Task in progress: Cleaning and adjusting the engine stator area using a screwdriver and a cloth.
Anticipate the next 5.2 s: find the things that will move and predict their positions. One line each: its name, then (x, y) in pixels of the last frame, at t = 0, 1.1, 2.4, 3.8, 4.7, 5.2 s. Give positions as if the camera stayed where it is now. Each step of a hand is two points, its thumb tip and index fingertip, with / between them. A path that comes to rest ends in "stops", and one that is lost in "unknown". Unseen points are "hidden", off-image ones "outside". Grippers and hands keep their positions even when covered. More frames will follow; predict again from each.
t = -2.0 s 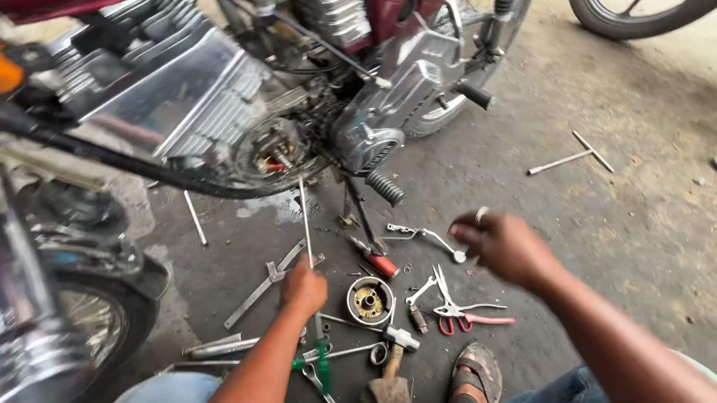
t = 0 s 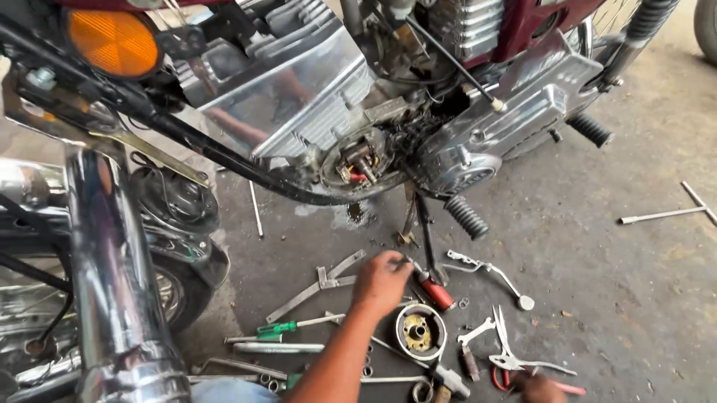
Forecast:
green-handled screwdriver: (390, 269) (393, 230) (376, 236) stops
left hand: (410, 264)/(400, 260) (383, 203)/(388, 203) (359, 197)/(368, 200) (343, 220)/(309, 223) (372, 237)/(402, 230) (387, 232)/(392, 255)
right hand: (522, 392)/(527, 396) (401, 261)/(412, 243) (379, 264)/(391, 241) (388, 229)/(396, 256) (384, 254)/(394, 241) (398, 243)/(379, 245)

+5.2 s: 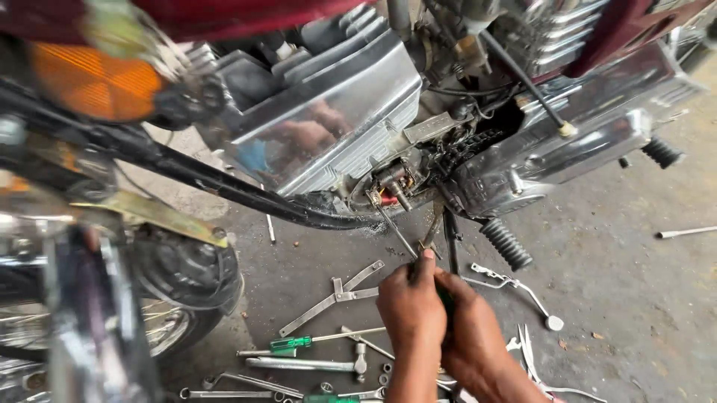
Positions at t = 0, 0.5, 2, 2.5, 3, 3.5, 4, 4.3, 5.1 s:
green-handled screwdriver: (418, 260) (426, 262) (412, 265) (421, 256) (429, 248) (419, 256) (422, 254) stops
left hand: (425, 254)/(427, 278) (410, 266)/(452, 258) (410, 261)/(427, 280) (412, 267)/(443, 253) (423, 251)/(438, 261) (407, 262)/(438, 253) (421, 254)/(441, 257) (410, 265)/(442, 250) (417, 248)/(447, 251)
right hand: (442, 272)/(419, 275) (423, 273)/(438, 271) (440, 276)/(431, 279) (427, 260)/(438, 268) (438, 255)/(434, 288) (433, 265)/(435, 261) (436, 271)/(443, 263) (423, 272)/(443, 284) (434, 269)/(450, 248)

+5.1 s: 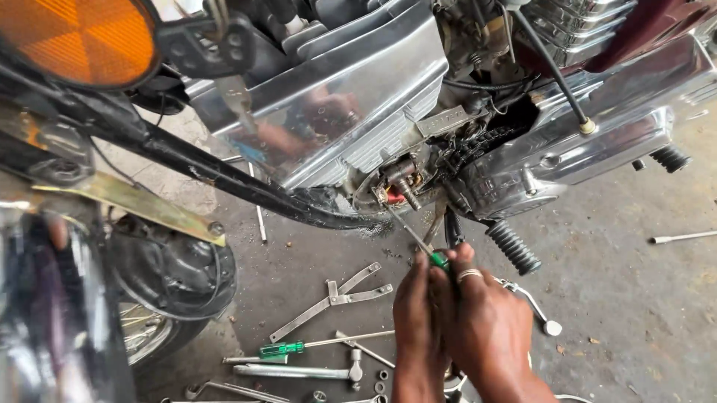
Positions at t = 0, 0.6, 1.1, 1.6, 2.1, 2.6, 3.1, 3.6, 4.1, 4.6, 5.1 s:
green-handled screwdriver: (432, 256) (428, 247) (470, 298) (525, 367) outside outside outside (454, 324) (440, 306) (438, 266) (414, 270)
dirty brown cloth: hidden hidden hidden hidden outside outside outside (606, 383) (525, 348) (495, 287) (452, 304)
left hand: (424, 252)/(454, 255) (424, 251)/(435, 266) (483, 289)/(489, 293) (566, 396)/(547, 378) outside/(603, 397) outside outside (504, 339)/(487, 331) (448, 303)/(469, 309) (442, 284)/(429, 275) (427, 275)/(428, 263)
right hand: (442, 275)/(458, 252) (448, 253)/(432, 271) outside unknown

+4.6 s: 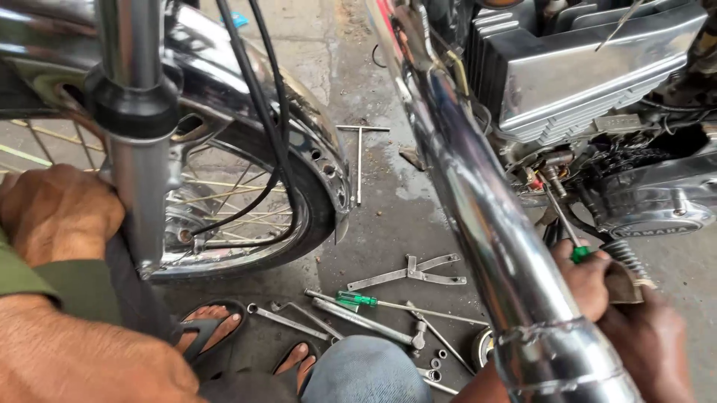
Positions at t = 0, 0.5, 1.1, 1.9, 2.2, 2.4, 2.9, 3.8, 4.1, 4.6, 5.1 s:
green-handled screwdriver: (578, 250) (558, 245) (571, 246) (574, 238) (569, 238) (560, 240) (575, 235) (575, 233) (564, 246) (574, 240) (568, 235)
dirty brown cloth: (622, 285) (584, 284) (594, 286) (589, 276) (591, 280) (594, 287) (581, 278) (588, 266) (578, 311) (588, 262) (582, 281)
left hand: (605, 253)/(576, 251) (583, 247)/(575, 242) (590, 249)/(588, 245) (593, 222)/(611, 251) (586, 223)/(589, 255) (575, 227)/(556, 253) (583, 212)/(594, 252) (578, 223)/(603, 258) (592, 224)/(565, 260) (573, 212)/(605, 247) (573, 215)/(584, 248)
right hand: (597, 305)/(617, 289) (572, 292)/(582, 293) (587, 286)/(590, 279) (586, 283)/(593, 297) (598, 272)/(588, 271) (603, 260)/(567, 261) (587, 276)/(585, 281) (590, 269)/(584, 274) (602, 267)/(569, 263) (582, 276)/(589, 271) (592, 268)/(576, 260)

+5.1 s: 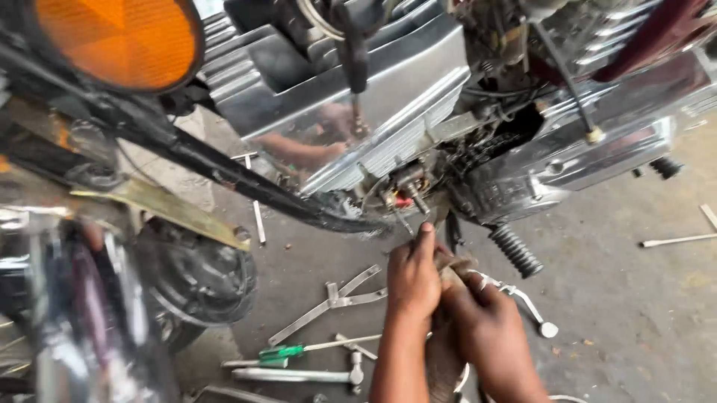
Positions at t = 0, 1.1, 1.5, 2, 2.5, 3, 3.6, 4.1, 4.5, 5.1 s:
dirty brown cloth: (446, 300) (441, 271) (436, 269) (447, 279) (452, 263) (450, 273) (460, 293) (445, 275) (439, 285) (438, 266)
left hand: (425, 224)/(446, 256) (412, 220)/(434, 227) (407, 222)/(392, 205) (420, 220)/(389, 204) (422, 231)/(420, 218) (423, 241)/(458, 255) (437, 259)/(459, 259) (421, 264)/(459, 248) (418, 253)/(449, 254) (411, 269)/(459, 242)
right hand: (449, 286)/(439, 274) (441, 277)/(457, 272) (445, 269)/(448, 270) (447, 275)/(437, 278) (449, 271)/(462, 257) (447, 293)/(462, 273) (468, 274)/(452, 272) (442, 294)/(462, 263) (451, 275)/(443, 268) (444, 288)/(454, 262)

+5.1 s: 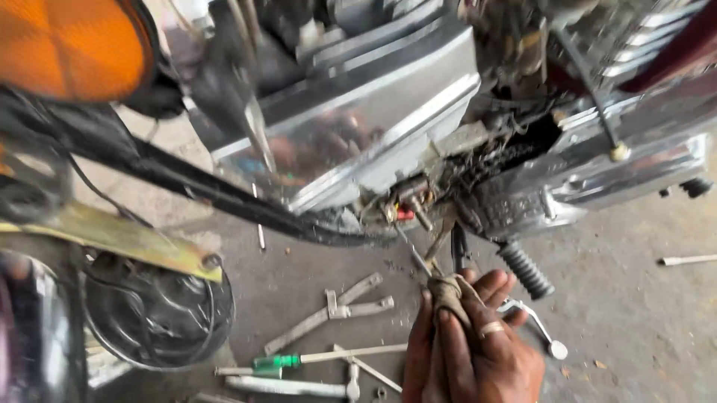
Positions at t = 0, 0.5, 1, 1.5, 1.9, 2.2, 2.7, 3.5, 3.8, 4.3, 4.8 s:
green-handled screwdriver: (431, 276) (434, 293) (438, 282) (455, 288) (441, 272) (452, 281) (446, 277) (455, 282) (447, 279) (450, 280) (444, 286)
dirty brown cloth: (448, 300) (473, 365) (446, 331) (488, 361) (451, 303) (487, 340) (462, 312) (477, 334) (457, 307) (466, 307) (460, 309)
left hand: (418, 302)/(471, 274) (451, 292)/(456, 308) (426, 289)/(468, 285) (468, 289)/(476, 303) (423, 285)/(469, 267) (459, 271)/(462, 292) (434, 283)/(483, 274) (462, 287)/(461, 281) (435, 285)/(478, 270) (450, 286)/(443, 277) (439, 288)/(461, 290)
right hand: (454, 325)/(466, 296) (476, 321)/(456, 316) (449, 317)/(460, 298) (489, 302)/(458, 305) (453, 307)/(466, 286) (484, 298)/(460, 304) (463, 322)/(485, 295) unknown

